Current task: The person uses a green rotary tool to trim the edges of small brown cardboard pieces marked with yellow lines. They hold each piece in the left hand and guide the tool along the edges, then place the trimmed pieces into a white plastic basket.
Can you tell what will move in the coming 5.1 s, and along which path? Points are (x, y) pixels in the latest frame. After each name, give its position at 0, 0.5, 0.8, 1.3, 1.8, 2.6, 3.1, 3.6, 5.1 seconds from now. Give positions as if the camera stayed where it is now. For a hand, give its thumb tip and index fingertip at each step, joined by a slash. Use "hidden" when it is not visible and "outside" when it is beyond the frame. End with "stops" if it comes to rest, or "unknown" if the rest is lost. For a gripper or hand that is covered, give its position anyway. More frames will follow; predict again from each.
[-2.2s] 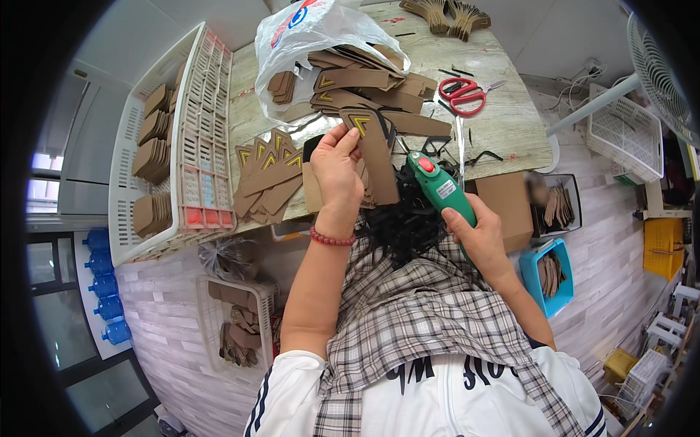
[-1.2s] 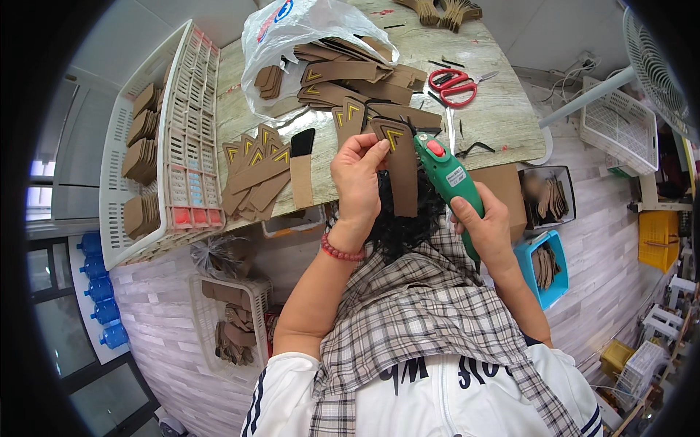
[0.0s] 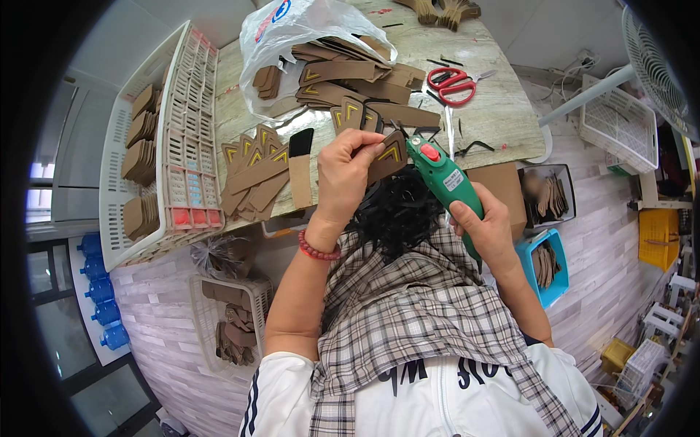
green electric trimming tool: (447, 180) (451, 178) (454, 184) (441, 196) (445, 193) (446, 194) (445, 192) (446, 187) (447, 194)
brown strip with yellow chevron: (371, 168) (364, 139) (382, 112) (331, 111) (337, 114) (344, 106) (360, 115) (259, 145) hidden
left hand: (379, 146)/(380, 142) (323, 130)/(325, 120) (363, 154)/(368, 151) (372, 143)/(368, 133) (381, 144)/(378, 135) (383, 145)/(381, 137) (394, 160)/(392, 154) (303, 135)/(301, 133) (340, 122)/(328, 115)
right hand: (450, 205)/(451, 193) (454, 205)/(455, 191) (456, 209)/(458, 197) (445, 223)/(450, 205) (447, 219)/(451, 203) (450, 221)/(451, 205) (449, 218)/(452, 203) stops

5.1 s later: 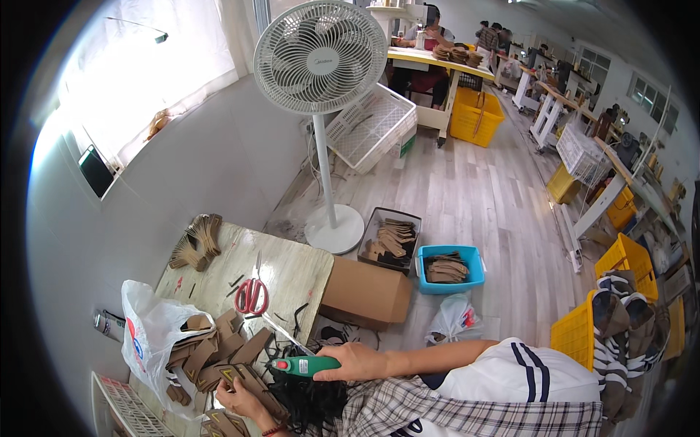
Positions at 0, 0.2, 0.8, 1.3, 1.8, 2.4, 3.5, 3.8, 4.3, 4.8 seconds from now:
brown strip with yellow chevron: (249, 388) (244, 390) (235, 396) (245, 397) (262, 386) (272, 373) (271, 385) (277, 387) (277, 393) (263, 394)
left hand: (234, 382)/(225, 384) (224, 382)/(222, 384) (212, 396)/(210, 393) (222, 398)/(222, 395) (231, 386)/(233, 387) (250, 379)/(249, 378) (257, 382)/(250, 374) (263, 382)/(259, 374) (269, 384)/(264, 378) (254, 383)/(255, 380)

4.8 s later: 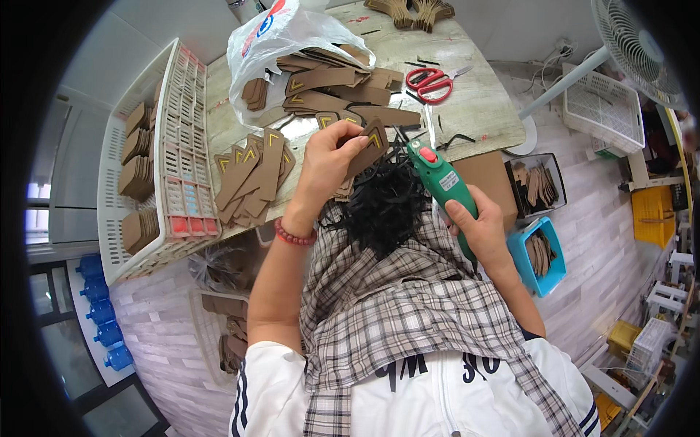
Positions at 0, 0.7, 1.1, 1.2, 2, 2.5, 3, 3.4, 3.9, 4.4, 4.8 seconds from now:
green electric trimming tool: (444, 181) (441, 188) (447, 187) (447, 187) (435, 192) (433, 193) (433, 194) (429, 190) (430, 189) (422, 176) (432, 174)
brown strip with yellow chevron: (355, 160) (354, 161) (368, 171) (368, 148) (331, 137) (329, 142) (322, 131) (323, 134) (250, 174) stops
brown strip with yellow chevron: hidden hidden hidden hidden hidden hidden hidden hidden (333, 148) (338, 138) (381, 143)
left hand: (367, 142)/(368, 141) (330, 147)/(331, 143) (338, 142)/(334, 134) (332, 147)/(326, 142) (363, 153)/(358, 138) (369, 151)/(360, 139) (368, 152)/(360, 141) (365, 155)/(356, 144) (333, 133)/(315, 135) (318, 117)/(316, 116) (361, 125)/(357, 123)
right hand: (444, 206)/(445, 193) (443, 211)/(445, 199) (447, 209)/(450, 198) (448, 209)/(450, 198) (438, 217)/(442, 202) (436, 216)/(439, 203) (436, 217)/(439, 202) (433, 215)/(436, 201) (433, 213)/(437, 201) (426, 199)/(429, 188) (435, 195)/(436, 187)

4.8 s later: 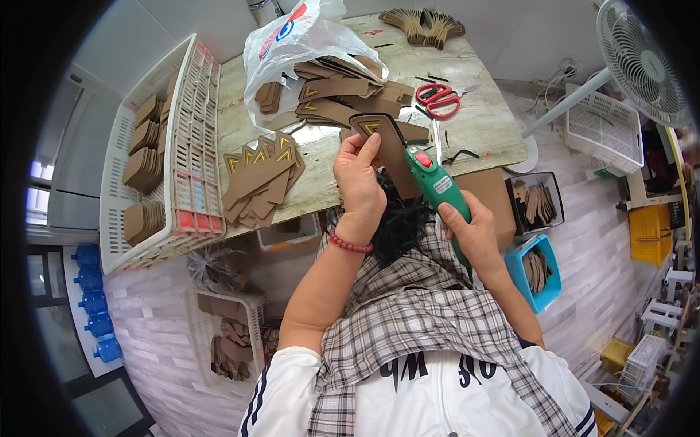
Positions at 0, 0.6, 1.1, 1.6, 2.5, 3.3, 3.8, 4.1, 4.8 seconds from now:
green electric trimming tool: (439, 187) (445, 183) (444, 189) (446, 186) (443, 198) (443, 200) (440, 206) (437, 204) (438, 196)
brown strip with yellow chevron: (392, 154) (404, 173) (378, 164) (383, 177) (352, 157) (349, 138) (352, 134) (359, 142) (269, 166)
left hand: (374, 136)/(369, 134) (390, 149)/(388, 148) (376, 143)/(379, 133) (388, 156)/(392, 148) (366, 160)/(372, 158) (376, 158)/(379, 155) (376, 165)/(377, 165) (384, 174)/(385, 175) (344, 141)/(333, 140)
right hand: (441, 207)/(441, 200) (447, 204)/(447, 201) (446, 210)/(446, 203) (448, 208)/(448, 201) (445, 218)/(447, 208) (446, 222)/(447, 210) (444, 229)/(446, 214) (441, 227)/(443, 212) (441, 215)/(442, 208)

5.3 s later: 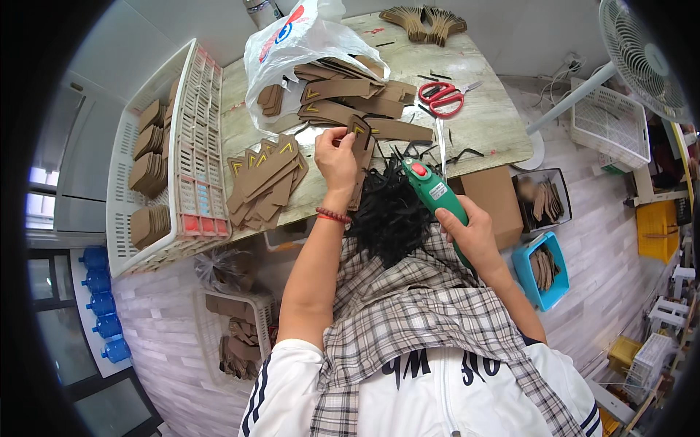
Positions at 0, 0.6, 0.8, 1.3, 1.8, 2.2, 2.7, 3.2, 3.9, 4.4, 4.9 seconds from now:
brown strip with yellow chevron: (355, 155) (397, 162) (401, 164) (394, 176) (377, 173) (376, 179) (363, 181) (286, 178) stops
brown strip with yellow chevron: hidden hidden hidden hidden hidden hidden hidden (358, 168) (382, 159) (402, 164) (392, 171)
left hand: (349, 133)/(345, 132) (372, 139)/(365, 139) (376, 142)/(370, 142) (380, 150)/(377, 147) (376, 148)/(376, 141) (382, 155)/(384, 149) (377, 159)/(379, 153) (363, 153)/(347, 150) (362, 133)/(359, 132) (382, 144)/(378, 143) (383, 150)/(380, 144)

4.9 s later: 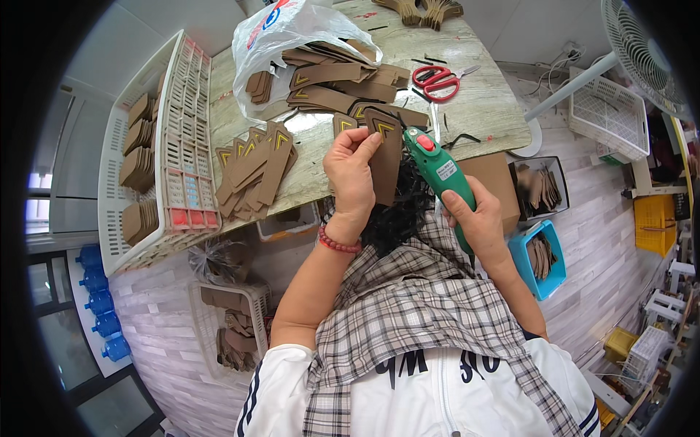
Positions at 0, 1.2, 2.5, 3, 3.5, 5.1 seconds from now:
green electric trimming tool: (442, 170) (443, 175) (434, 185) (431, 177) (436, 173) (444, 172)
brown strip with yellow chevron: (385, 156) (365, 163) (257, 177) stops
brown strip with yellow chevron: hidden hidden (344, 155) (344, 141) (388, 144) (371, 163)
left hand: (375, 134)/(372, 129) (373, 144)/(377, 138) (349, 138)/(333, 131) (336, 119)/(331, 117) (367, 121)/(365, 121) (382, 141)/(387, 133)

